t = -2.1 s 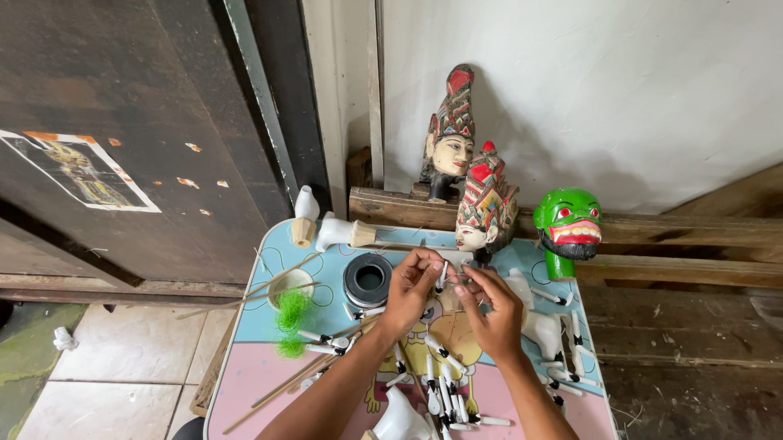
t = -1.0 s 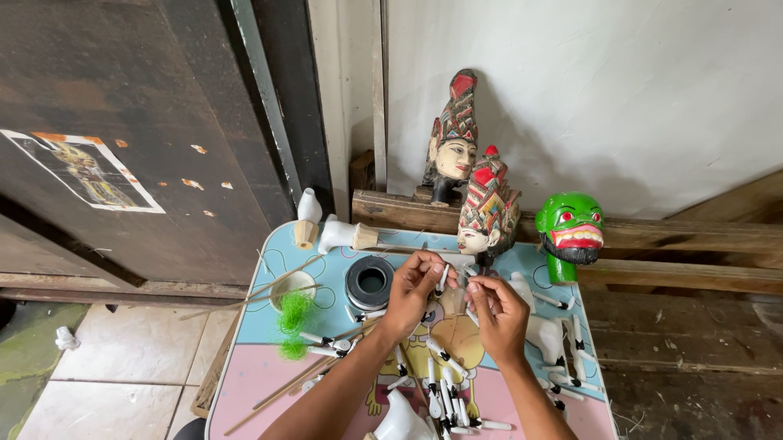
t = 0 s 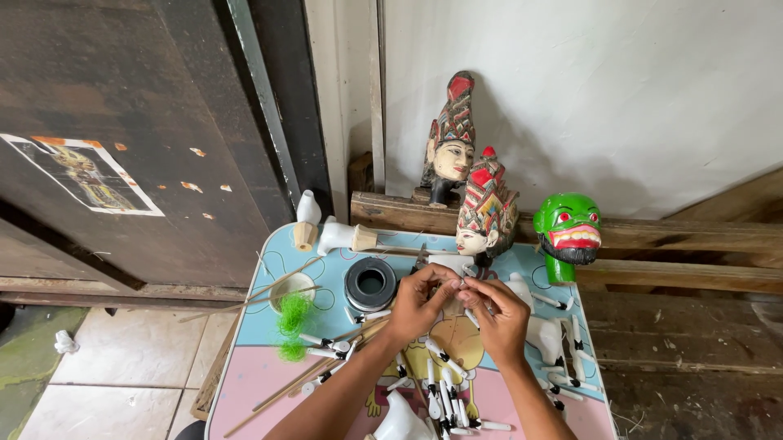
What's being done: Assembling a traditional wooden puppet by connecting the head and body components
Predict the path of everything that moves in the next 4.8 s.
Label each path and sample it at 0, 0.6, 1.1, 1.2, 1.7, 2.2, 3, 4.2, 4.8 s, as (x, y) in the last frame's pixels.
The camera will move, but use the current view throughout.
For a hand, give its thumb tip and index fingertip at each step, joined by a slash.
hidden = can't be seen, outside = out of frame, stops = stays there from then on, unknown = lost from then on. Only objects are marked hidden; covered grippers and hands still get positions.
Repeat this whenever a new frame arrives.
small white puppet arm with string: (454, 285) (451, 287) (440, 276) (439, 275) (451, 288) (454, 293) stops
left hand: (457, 282)/(458, 282) (454, 277)/(457, 280) (436, 267)/(440, 271) (437, 266)/(441, 270) (458, 284)/(459, 284) (463, 290)/(464, 288) (462, 288)/(461, 287) (460, 291)/(463, 289) (465, 294)/(469, 290)
right hand: (465, 293)/(466, 279) (484, 283)/(482, 277) (486, 283)/(478, 284) (487, 282)/(477, 283) (476, 290)/(472, 285) (463, 296)/(463, 290) (470, 295)/(473, 287) (470, 296)/(463, 298) (472, 297)/(465, 299)

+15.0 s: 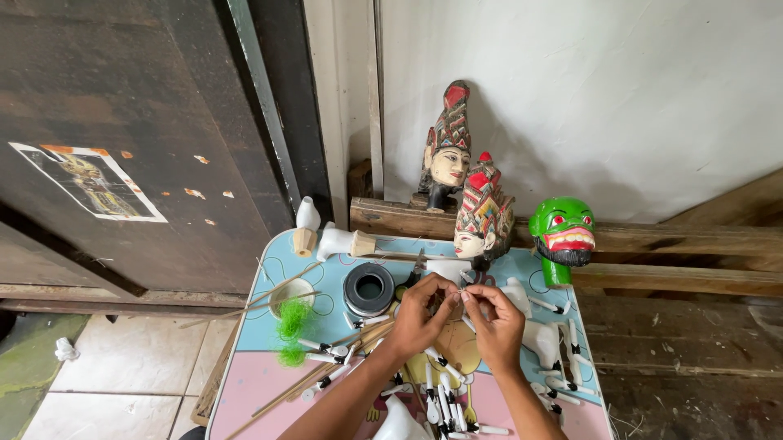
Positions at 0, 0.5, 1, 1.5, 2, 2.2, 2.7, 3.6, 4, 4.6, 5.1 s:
right hand: (466, 296)/(467, 292) (462, 299)/(461, 295) (461, 299)/(458, 293) (463, 297)/(458, 289) (465, 300)/(456, 294) (466, 297)/(460, 291) (466, 296)/(465, 291) (462, 296)/(457, 290) (463, 299)/(452, 298) (465, 297)/(456, 298) (465, 298)/(458, 293)

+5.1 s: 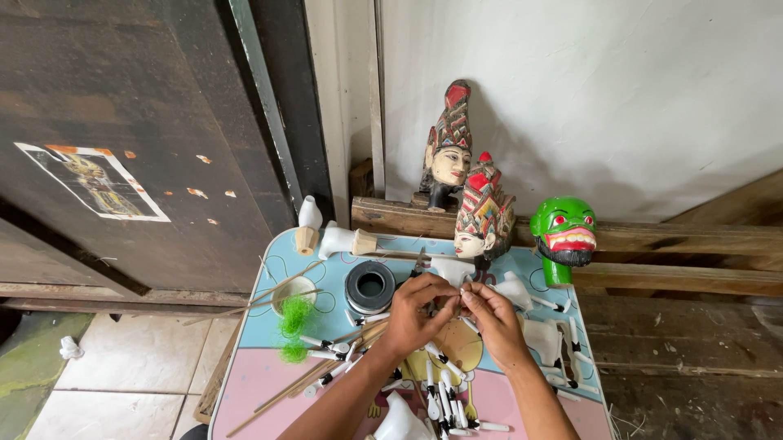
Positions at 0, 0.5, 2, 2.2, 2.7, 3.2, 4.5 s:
small white puppet arm with string: (454, 298) (454, 298) (449, 298) (449, 297) (446, 298) (446, 299) (441, 319)
left hand: (459, 297)/(461, 292) (458, 296)/(459, 291) (448, 289)/(453, 288) (446, 285)/(449, 287) (443, 283)/(445, 284) (444, 282)/(444, 285) (449, 297)/(434, 301)
right hand: (466, 296)/(458, 291) (466, 295)/(457, 293) (462, 298)/(455, 292) (462, 298)/(456, 292) (455, 304)/(451, 299) (453, 305)/(449, 299) (484, 287)/(477, 282)

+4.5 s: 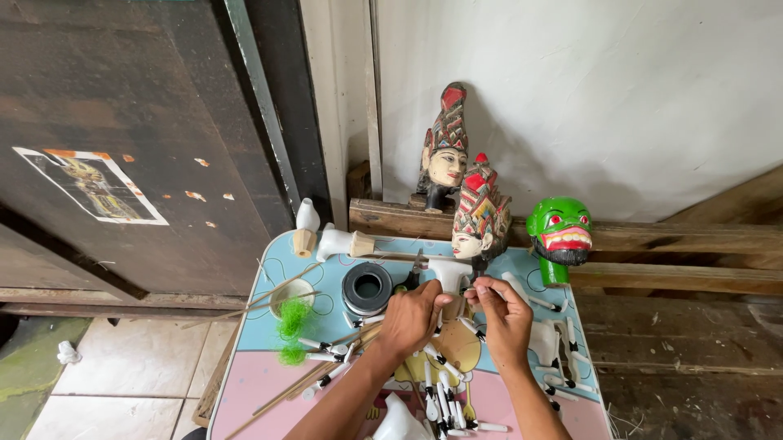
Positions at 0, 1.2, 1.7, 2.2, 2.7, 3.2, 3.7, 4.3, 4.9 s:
small white puppet arm with string: (439, 320) (446, 313) (453, 307) (434, 300) (434, 303) (448, 299) (453, 302) (441, 310) (447, 321)
left hand: (447, 299)/(433, 302) (443, 297)/(432, 304) (444, 294)/(436, 303) (423, 278)/(431, 288) (428, 281)/(429, 291) (442, 288)/(443, 293) (447, 291)/(447, 299) (417, 279)/(419, 284) (402, 279)/(409, 286)
right hand: (482, 288)/(475, 283) (447, 312)/(454, 289) (455, 307)/(461, 293) (457, 304)/(458, 295) (466, 300)/(460, 301) (456, 308)/(465, 300) (454, 308)/(467, 293) (445, 313)/(450, 296) (451, 313)/(454, 294)

